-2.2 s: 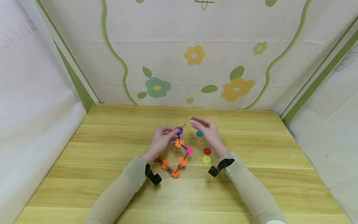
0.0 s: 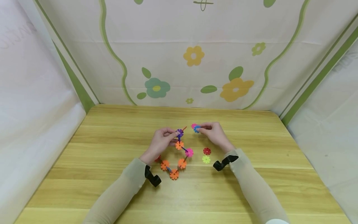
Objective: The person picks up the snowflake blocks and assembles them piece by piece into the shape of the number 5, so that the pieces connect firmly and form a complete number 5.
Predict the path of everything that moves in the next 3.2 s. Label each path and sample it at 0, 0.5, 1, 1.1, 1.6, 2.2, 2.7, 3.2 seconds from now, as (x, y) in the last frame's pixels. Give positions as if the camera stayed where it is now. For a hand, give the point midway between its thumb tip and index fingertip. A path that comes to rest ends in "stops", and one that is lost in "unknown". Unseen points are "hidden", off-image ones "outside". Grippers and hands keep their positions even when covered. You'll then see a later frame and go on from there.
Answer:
multicolored snowflake block chain: (190, 152) (189, 153) (189, 154) (189, 154) (189, 154) (188, 153) (190, 151) (193, 146)
blue snowflake block: (197, 129) (194, 126) (192, 125) (191, 124) (189, 123) (186, 125) (185, 124) (182, 122)
right hand: (197, 129) (195, 125) (193, 124) (193, 124) (191, 122) (188, 124) (187, 123) (184, 121)

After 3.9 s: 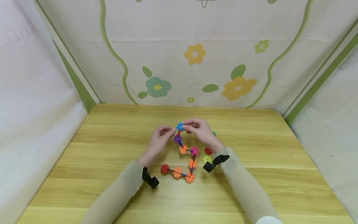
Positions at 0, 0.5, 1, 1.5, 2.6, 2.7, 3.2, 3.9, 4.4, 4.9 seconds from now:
red snowflake block: (208, 151) (208, 151) (208, 151) (208, 151) (208, 151) (208, 151) (207, 144) (195, 127) (187, 125) (186, 126)
right hand: (183, 126) (183, 126) (200, 131) (210, 145) (208, 153) (208, 153) (207, 144) (197, 127) (189, 125) (187, 123)

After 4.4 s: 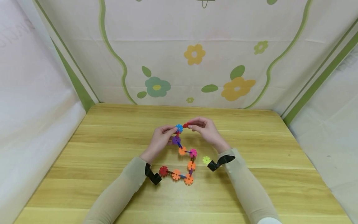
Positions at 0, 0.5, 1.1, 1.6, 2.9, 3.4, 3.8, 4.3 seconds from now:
right hand: (188, 125) (187, 123) (187, 124) (187, 125) (203, 137) (207, 158) (207, 161) (207, 162)

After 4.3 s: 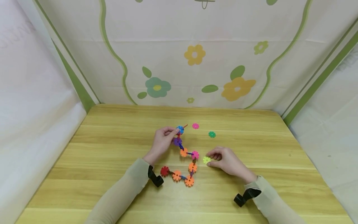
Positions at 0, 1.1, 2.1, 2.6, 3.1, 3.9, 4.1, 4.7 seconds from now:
yellow snowflake block: (207, 160) (201, 128) (193, 122) (190, 123) (189, 123) stops
right hand: (208, 162) (202, 128) (195, 120) (193, 121) (192, 122) stops

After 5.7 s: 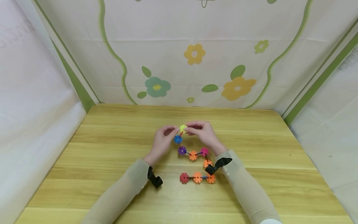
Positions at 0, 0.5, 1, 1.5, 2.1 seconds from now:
right hand: (185, 127) (192, 121) (196, 123) (195, 126) (194, 122)

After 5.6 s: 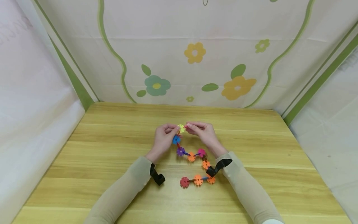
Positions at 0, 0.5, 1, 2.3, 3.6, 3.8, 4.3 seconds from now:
green snowflake block: hidden hidden hidden (211, 132) (209, 128) (208, 127) (204, 123)
right hand: (188, 124) (187, 124) (196, 119) (212, 133) (211, 128) (210, 127) (206, 123)

